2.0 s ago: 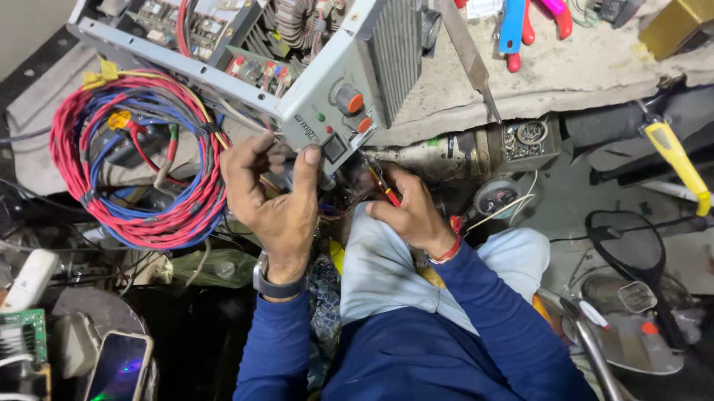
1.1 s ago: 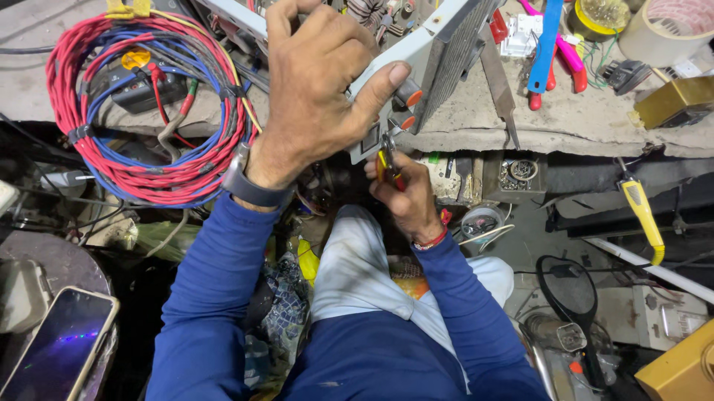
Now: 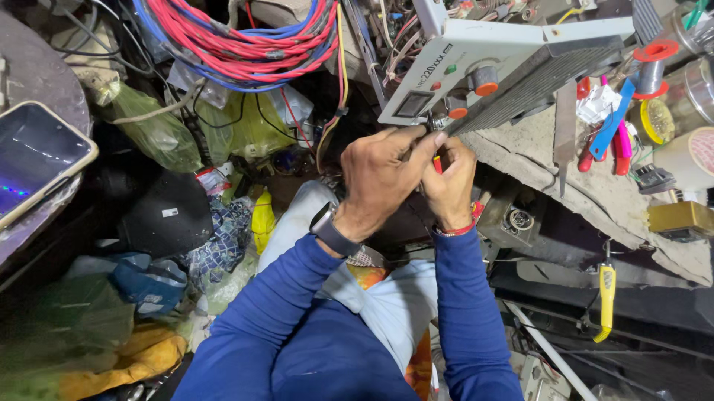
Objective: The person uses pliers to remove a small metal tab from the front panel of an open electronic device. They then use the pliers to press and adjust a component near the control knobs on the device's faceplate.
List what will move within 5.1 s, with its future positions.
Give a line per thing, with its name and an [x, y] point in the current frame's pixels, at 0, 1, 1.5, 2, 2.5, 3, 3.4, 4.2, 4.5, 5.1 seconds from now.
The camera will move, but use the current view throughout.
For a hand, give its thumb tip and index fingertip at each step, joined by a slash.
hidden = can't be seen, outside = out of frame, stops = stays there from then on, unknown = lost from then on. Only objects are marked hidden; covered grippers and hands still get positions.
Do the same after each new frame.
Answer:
right hand: [420, 149]/[426, 151] [408, 161]/[416, 147] [406, 161]/[415, 144] [405, 161]/[415, 140] [410, 157]/[418, 144] [411, 159]/[424, 144] [409, 159]/[421, 140] [398, 162]/[411, 143] [399, 153]/[418, 143] [402, 146]/[415, 144]

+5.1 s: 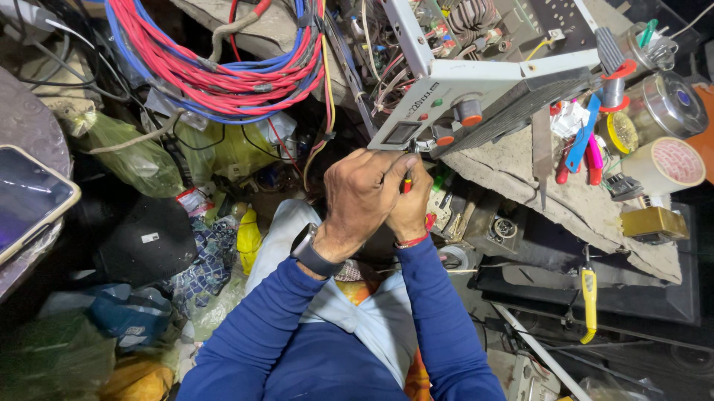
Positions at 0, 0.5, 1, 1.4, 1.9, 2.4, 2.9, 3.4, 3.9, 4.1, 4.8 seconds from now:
red and yellow handled cutters: [408, 175] [412, 174] [417, 174] [414, 173] [420, 175] [413, 173] [414, 174] [419, 175] [416, 173] [413, 173] [416, 226]
left hand: [413, 159]/[404, 156] [413, 160]/[404, 153] [413, 159]/[404, 154] [416, 160]/[405, 156] [415, 158]/[408, 155] [415, 159]/[406, 155] [414, 158]/[406, 153] [415, 158]/[406, 154] [417, 158]/[408, 155] [416, 159]/[407, 157] [407, 133]/[397, 124]
right hand: [380, 167]/[392, 165] [379, 180]/[391, 165] [381, 179]/[388, 161] [385, 161]/[389, 167] [389, 179]/[389, 169] [381, 170]/[386, 164] [383, 173]/[388, 162] [386, 175]/[386, 166] [380, 166]/[385, 169] [382, 179]/[383, 162] [404, 237]/[417, 201]

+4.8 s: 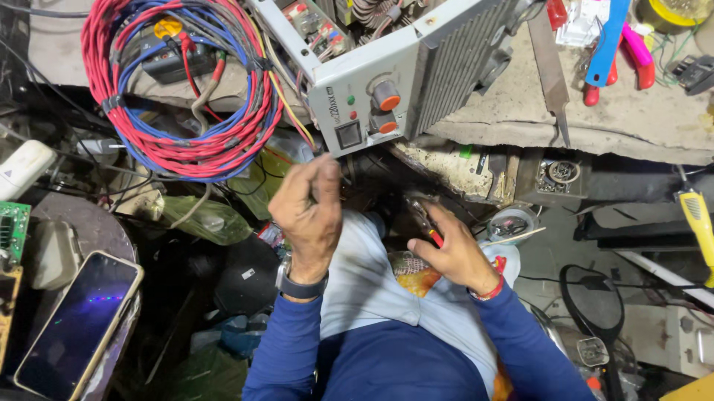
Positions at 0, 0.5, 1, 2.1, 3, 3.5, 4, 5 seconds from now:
grey open ARC 220 welding machine: [385, 56] [385, 56] [385, 56] [385, 56] [399, 45] outside [440, 3] outside
red and yellow handled cutters: [427, 225] [562, 157] [621, 88] [577, 63] stops
red-handled long-nose pliers: [630, 59] [630, 59] [630, 59] [630, 59] [630, 59] [630, 59] [630, 59] [630, 91]
left hand: [334, 163]/[328, 156] [313, 134]/[289, 119] [322, 149]/[305, 128] [322, 144]/[301, 130] [334, 26]/[315, 38] unknown
right hand: [412, 242]/[418, 201] [520, 159]/[588, 101] [576, 114]/[673, 50] [577, 111]/[599, 86] unknown

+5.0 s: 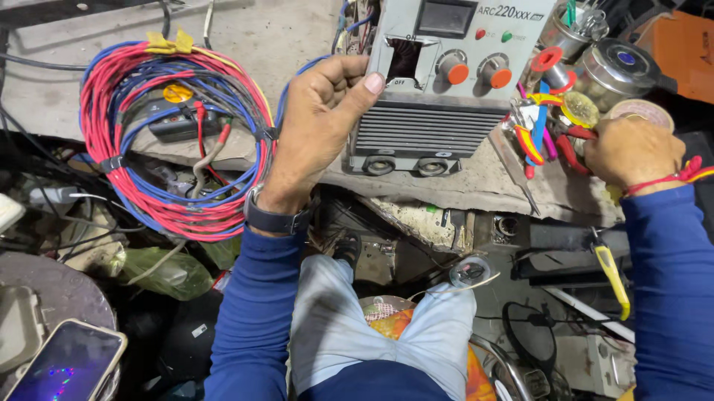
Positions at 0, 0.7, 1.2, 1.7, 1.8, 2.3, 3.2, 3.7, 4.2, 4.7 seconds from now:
grey open ARC 220 welding machine: [441, 72] [455, 62] [451, 72] [458, 70] [455, 68] [445, 60] [452, 59] [470, 45] stops
red-handled long-nose pliers: [575, 143] [615, 191] [553, 187] [521, 146] [513, 152] [554, 96] [539, 164] [416, 176] [515, 156] [486, 178]
left hand: [379, 76]/[382, 61] [375, 54]/[390, 67] [413, 73]/[425, 49] [412, 78]/[430, 59] [411, 78]/[429, 61] [427, 120]/[428, 59] [414, 101]/[415, 60] [410, 153]/[401, 139] [414, 106]/[407, 85] [390, 105]/[393, 97]
right hand: [583, 147]/[602, 142] [622, 195]/[597, 215] [539, 220]/[531, 201] [515, 183]/[529, 168] [513, 184]/[503, 178] [588, 129]/[595, 104] [536, 198]/[517, 199] [396, 215]/[387, 211] [530, 196]/[494, 192] [475, 206]/[469, 183]

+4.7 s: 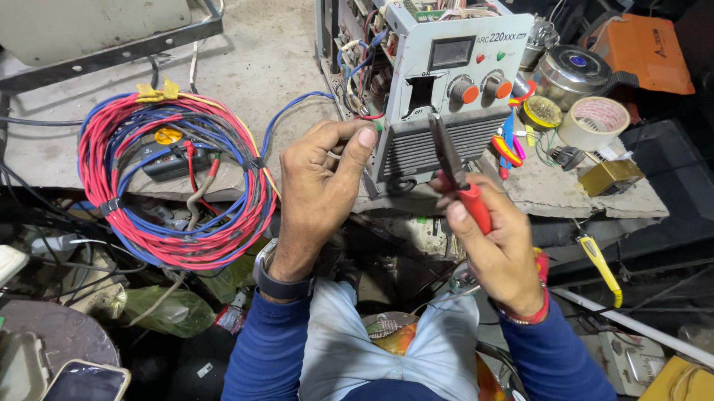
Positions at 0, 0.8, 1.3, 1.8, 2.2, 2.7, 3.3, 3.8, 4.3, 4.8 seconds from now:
grey open ARC 220 welding machine: [430, 80] [416, 75] [391, 68] [390, 70] [392, 76] [391, 70] [392, 67] [388, 63] stops
red-handled long-nose pliers: [460, 184] [493, 87] [469, 52] [480, 78] [467, 107] [469, 116] [473, 119] [469, 122] [471, 121] [476, 126]
left hand: [370, 131]/[372, 126] [394, 92]/[408, 82] [413, 98]/[411, 78] [408, 113]/[404, 80] [408, 108]/[400, 76] [406, 106]/[401, 71] [407, 104]/[404, 76] [407, 104]/[406, 79] [397, 106]/[405, 82] [397, 101]/[403, 92]
right hand: [453, 207]/[446, 190] [517, 116]/[526, 79] [479, 76]/[499, 21] [492, 115]/[500, 54] [482, 139]/[499, 90] [451, 142]/[486, 110] [465, 147]/[483, 116] [473, 148]/[493, 121] [462, 144]/[486, 120] [482, 148]/[506, 132]

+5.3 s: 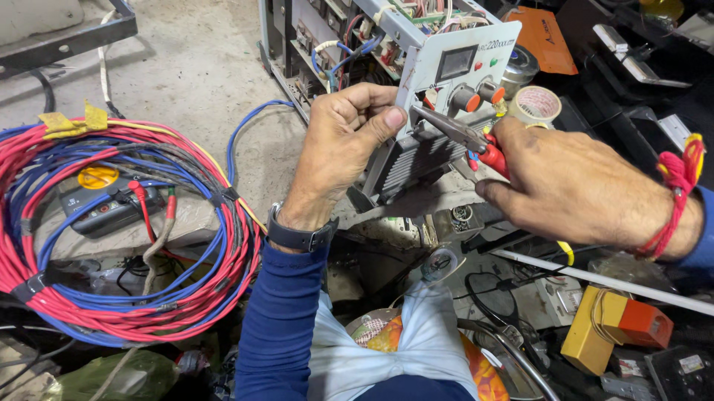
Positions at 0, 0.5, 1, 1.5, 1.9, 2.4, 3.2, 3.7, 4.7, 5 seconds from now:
grey open ARC 220 welding machine: [393, 72] [402, 76] [394, 80] [386, 80] [394, 86] [396, 97] [390, 98] [404, 87] [451, 64] [441, 68]
red-handled long-nose pliers: [474, 141] [480, 126] [477, 143] [467, 159] [477, 144] [475, 138] [464, 180] [520, 172] [528, 131] [535, 134]
left hand: [405, 114]/[411, 98] [402, 113]/[409, 95] [406, 114]/[408, 107] [399, 113]/[403, 103] [401, 114]/[405, 98] [401, 123]/[407, 103] [399, 128]/[402, 103] [392, 130]/[397, 104] [467, 118]/[466, 85] [466, 116]/[466, 83]
right hand: [489, 184]/[522, 153] [511, 155]/[513, 121] [499, 159]/[509, 146] [481, 200]/[508, 174] [510, 181]/[534, 147] [510, 156]/[548, 134] [486, 235]/[523, 211] [522, 204]/[533, 196] [545, 163]/[561, 131] [551, 155]/[564, 136]

